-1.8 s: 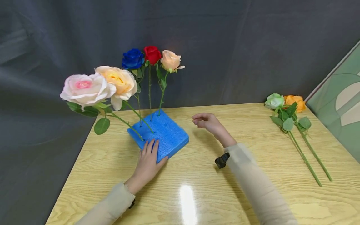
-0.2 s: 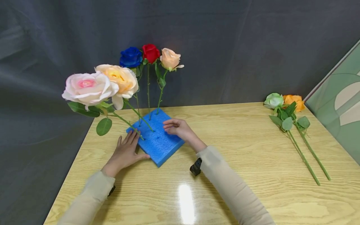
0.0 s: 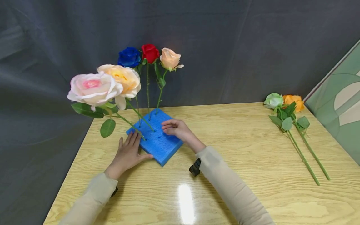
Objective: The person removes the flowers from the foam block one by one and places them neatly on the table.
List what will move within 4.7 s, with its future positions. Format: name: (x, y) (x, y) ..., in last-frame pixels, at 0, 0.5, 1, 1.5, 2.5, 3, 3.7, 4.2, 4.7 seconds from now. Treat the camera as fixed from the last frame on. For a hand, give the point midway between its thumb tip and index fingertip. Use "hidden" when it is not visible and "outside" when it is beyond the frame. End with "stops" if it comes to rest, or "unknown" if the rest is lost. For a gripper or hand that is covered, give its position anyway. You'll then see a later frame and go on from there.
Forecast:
pale pink rose: (94, 91) (107, 94) (107, 94) (106, 93) (162, 77) (176, 76) (185, 78) (221, 58) (213, 47)
large peach rose with yellow center: (122, 81) (129, 80) stops
right hand: (167, 128) (164, 129) (159, 133) (150, 135) (155, 132) (158, 130) (161, 128) (179, 118) (193, 120)

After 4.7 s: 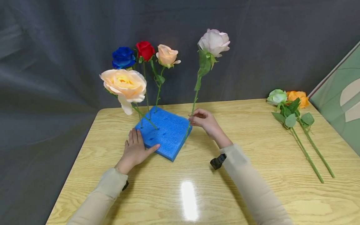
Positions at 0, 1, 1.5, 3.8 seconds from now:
pale pink rose: (214, 43) (213, 67) (227, 70) (264, 91)
right hand: (194, 118) (234, 126) (247, 129) (290, 138)

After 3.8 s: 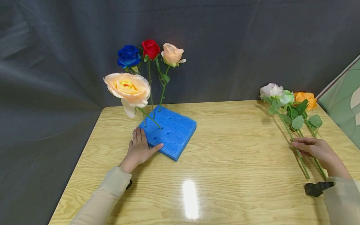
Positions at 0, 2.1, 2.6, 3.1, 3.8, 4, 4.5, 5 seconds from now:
pale pink rose: (272, 92) (264, 98) stops
large peach rose with yellow center: (128, 88) (128, 88) (128, 88) (128, 88) (128, 88) (114, 110) (122, 114) (132, 118)
right hand: (297, 141) (286, 144) unknown

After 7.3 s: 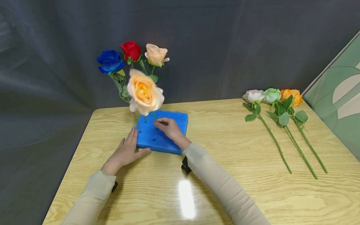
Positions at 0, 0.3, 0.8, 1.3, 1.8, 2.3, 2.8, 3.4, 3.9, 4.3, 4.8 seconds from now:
large peach rose with yellow center: (145, 92) (186, 78) (191, 77) (205, 78) (220, 66) (234, 65) (229, 60) (228, 61) (230, 60) (233, 65) (236, 79)
right hand: (158, 123) (162, 120) (165, 118) (166, 117) (173, 112) (186, 112) (198, 116) (215, 120) (227, 118) (233, 120) (243, 127)

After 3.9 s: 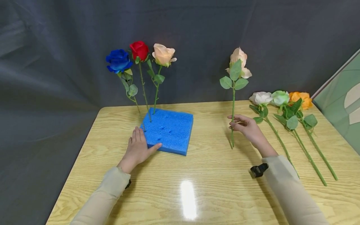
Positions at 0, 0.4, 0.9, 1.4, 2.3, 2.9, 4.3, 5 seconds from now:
large peach rose with yellow center: (238, 61) (241, 66) (243, 81) (249, 90) (252, 97) (249, 99) (245, 102) (244, 102)
right hand: (234, 120) (240, 123) (250, 129) (258, 135) (260, 137) (258, 139) (255, 140) (254, 142)

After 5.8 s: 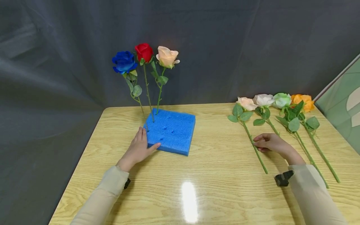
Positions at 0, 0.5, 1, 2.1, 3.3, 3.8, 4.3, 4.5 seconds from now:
right hand: (257, 142) (259, 134) (242, 122) (216, 111) (196, 105) (193, 106) (190, 106) (189, 106)

